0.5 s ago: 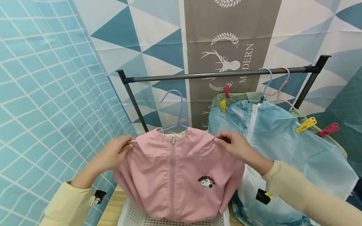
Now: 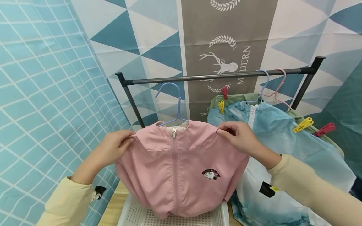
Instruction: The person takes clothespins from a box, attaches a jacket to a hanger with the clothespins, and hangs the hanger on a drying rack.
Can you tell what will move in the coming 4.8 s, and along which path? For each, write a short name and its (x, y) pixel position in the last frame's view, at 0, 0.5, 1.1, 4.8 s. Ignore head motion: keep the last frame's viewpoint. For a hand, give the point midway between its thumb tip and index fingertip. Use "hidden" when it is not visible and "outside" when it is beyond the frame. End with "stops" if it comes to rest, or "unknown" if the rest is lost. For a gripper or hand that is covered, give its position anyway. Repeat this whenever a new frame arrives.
pink zip jacket: (180, 168) (185, 163) (185, 161) (179, 167)
blue plastic hanger: (179, 116) (184, 109) (190, 105) (176, 114)
left hand: (131, 140) (133, 134) (132, 128) (122, 139)
right hand: (214, 133) (222, 125) (227, 123) unknown

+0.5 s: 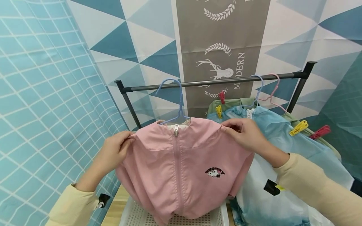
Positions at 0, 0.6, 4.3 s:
blue plastic hanger: (181, 114) (187, 109) (173, 119)
left hand: (131, 139) (130, 133) (120, 144)

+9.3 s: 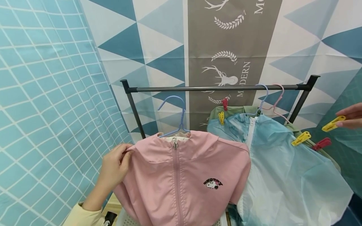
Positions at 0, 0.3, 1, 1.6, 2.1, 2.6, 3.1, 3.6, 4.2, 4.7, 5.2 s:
pink zip jacket: (181, 179) (181, 179) (181, 179) (181, 180) (181, 181) (183, 181) (182, 185) (181, 188) (181, 190) stops
blue plastic hanger: (182, 126) (182, 126) (182, 127) (182, 128) (182, 128) (185, 129) (190, 104) (194, 127) (200, 124) (204, 124) (203, 125)
yellow clothespin: hidden hidden hidden (272, 118) (246, 124) (210, 128) (154, 135) (144, 144) (141, 145) (142, 151) (142, 145)

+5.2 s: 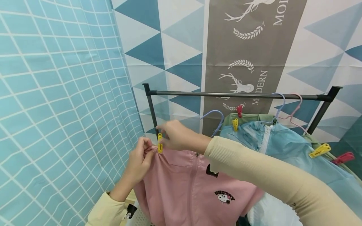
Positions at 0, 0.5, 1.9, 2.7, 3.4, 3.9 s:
blue plastic hanger: (218, 129) (209, 133) (209, 135) (207, 137) (213, 141) (211, 141)
yellow clothespin: (160, 143) (156, 143) (157, 149) stops
left hand: (150, 148) (145, 148) (154, 158) (154, 159) stops
right hand: (155, 136) (196, 153) (234, 154) (240, 158) (235, 165) (267, 165)

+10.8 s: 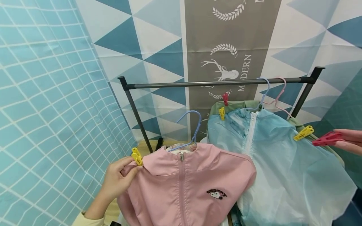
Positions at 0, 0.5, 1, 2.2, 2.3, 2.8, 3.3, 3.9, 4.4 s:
pink zip jacket: (184, 187) (183, 187) (182, 186) (181, 188) (182, 188) (183, 189) (182, 187) (182, 185) (185, 174)
blue plastic hanger: (194, 138) (193, 138) (191, 139) (193, 142) (193, 141) (194, 142) (194, 140) (191, 136) (192, 112)
yellow clothespin: (137, 156) (136, 157) (133, 158) (133, 161) (133, 160) (134, 158) (132, 157) (131, 155) (130, 134)
red clothespin: hidden (271, 144) (240, 148) (234, 155) (234, 156) (236, 158) (234, 155) (242, 140) (250, 124)
left hand: (136, 168) (135, 168) (133, 169) (133, 171) (133, 171) (135, 169) (133, 168) (131, 166) (123, 157)

